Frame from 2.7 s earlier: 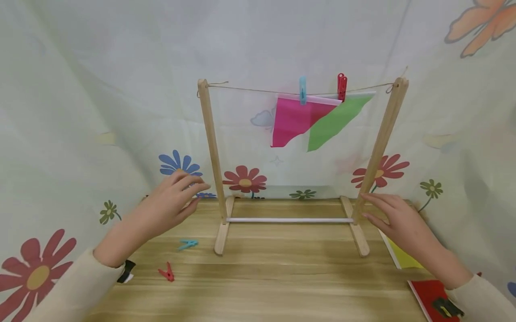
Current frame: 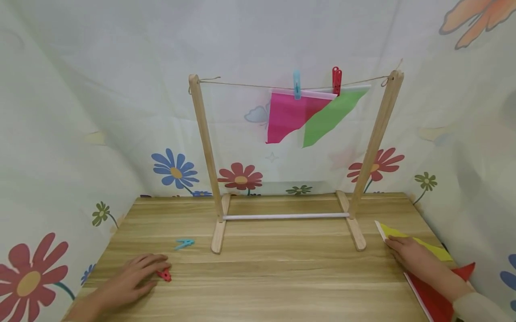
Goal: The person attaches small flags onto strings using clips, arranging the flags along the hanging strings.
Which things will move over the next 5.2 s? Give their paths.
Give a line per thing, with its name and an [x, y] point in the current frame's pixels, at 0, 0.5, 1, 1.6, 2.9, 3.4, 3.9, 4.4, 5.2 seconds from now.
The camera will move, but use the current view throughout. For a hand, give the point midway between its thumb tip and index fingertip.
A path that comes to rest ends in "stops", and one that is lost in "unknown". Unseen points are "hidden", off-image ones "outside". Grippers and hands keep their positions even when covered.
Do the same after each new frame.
yellow triangular flag: [410, 243] [410, 243] [408, 244] [406, 243] [417, 242] [405, 234] [397, 226] [386, 224] [366, 214]
red clothespin: [165, 275] [165, 275] [165, 273] [166, 268] [169, 243] [177, 228] [186, 217] [198, 213] [204, 201]
left hand: [163, 270] [164, 267] [163, 265] [163, 263] [161, 238] [169, 224] [177, 215] [188, 209] [192, 197]
right hand: [380, 246] [377, 242] [375, 241] [376, 242] [390, 215] [384, 205] [376, 198] [366, 196] [339, 186]

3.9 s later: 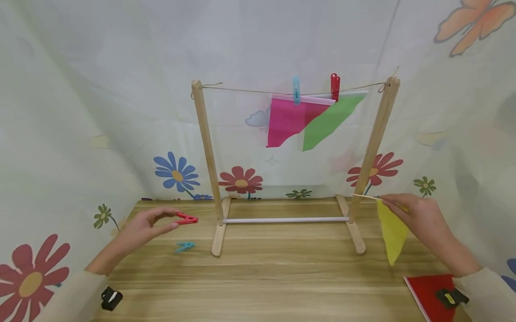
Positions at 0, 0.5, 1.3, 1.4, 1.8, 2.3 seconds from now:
yellow triangular flag: [392, 226] [382, 223] [360, 213] [356, 210] [343, 205] [341, 200]
red clothespin: [187, 219] [199, 215] [205, 202] [206, 197] [217, 182] [220, 167]
left hand: [178, 217] [189, 212] [193, 199] [194, 194] [204, 180] [207, 165]
right hand: [375, 202] [365, 199] [338, 189] [335, 186] [324, 180] [319, 176]

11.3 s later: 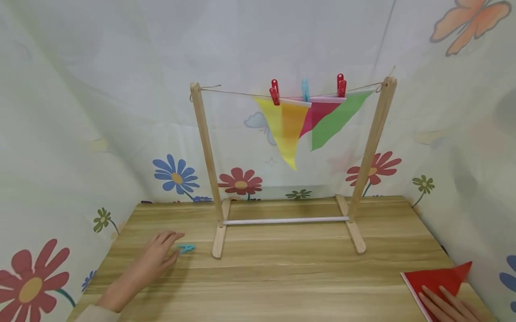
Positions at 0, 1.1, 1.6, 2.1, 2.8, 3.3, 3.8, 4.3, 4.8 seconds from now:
red triangular flag: [434, 286] [422, 272] [423, 270] [420, 264] [412, 260] [391, 255] [376, 243] [365, 236] [360, 233]
light blue clothespin: [186, 249] [186, 248] [186, 250] [186, 248] [185, 246] [185, 237] [188, 225] [196, 219] [204, 213]
left hand: [179, 240] [180, 247] [180, 248] [180, 248] [179, 244] [180, 236] [185, 223] [191, 219] [198, 213]
right hand: [408, 313] [399, 296] [400, 290] [396, 283] [395, 279] [389, 253] [379, 244] [370, 234] [363, 227]

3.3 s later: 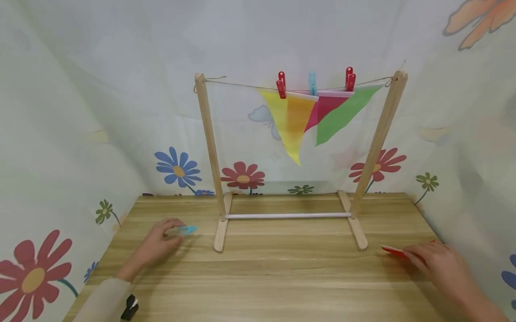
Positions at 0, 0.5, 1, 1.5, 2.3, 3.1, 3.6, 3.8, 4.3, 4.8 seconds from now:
red triangular flag: [401, 253] [386, 242] [377, 235] [369, 230] [356, 219] [332, 203] [316, 197] [310, 193] [291, 178] [279, 164]
light blue clothespin: [188, 231] [192, 219] [201, 214] [208, 208] [222, 174] [232, 144] [235, 131] [236, 129] [240, 111] [247, 95]
left hand: [182, 230] [187, 217] [194, 213] [201, 207] [213, 175] [223, 147] [226, 134] [228, 131] [231, 108] [239, 92]
right hand: [391, 250] [382, 241] [374, 231] [367, 224] [354, 210] [333, 196] [318, 189] [310, 184] [291, 166] [282, 149]

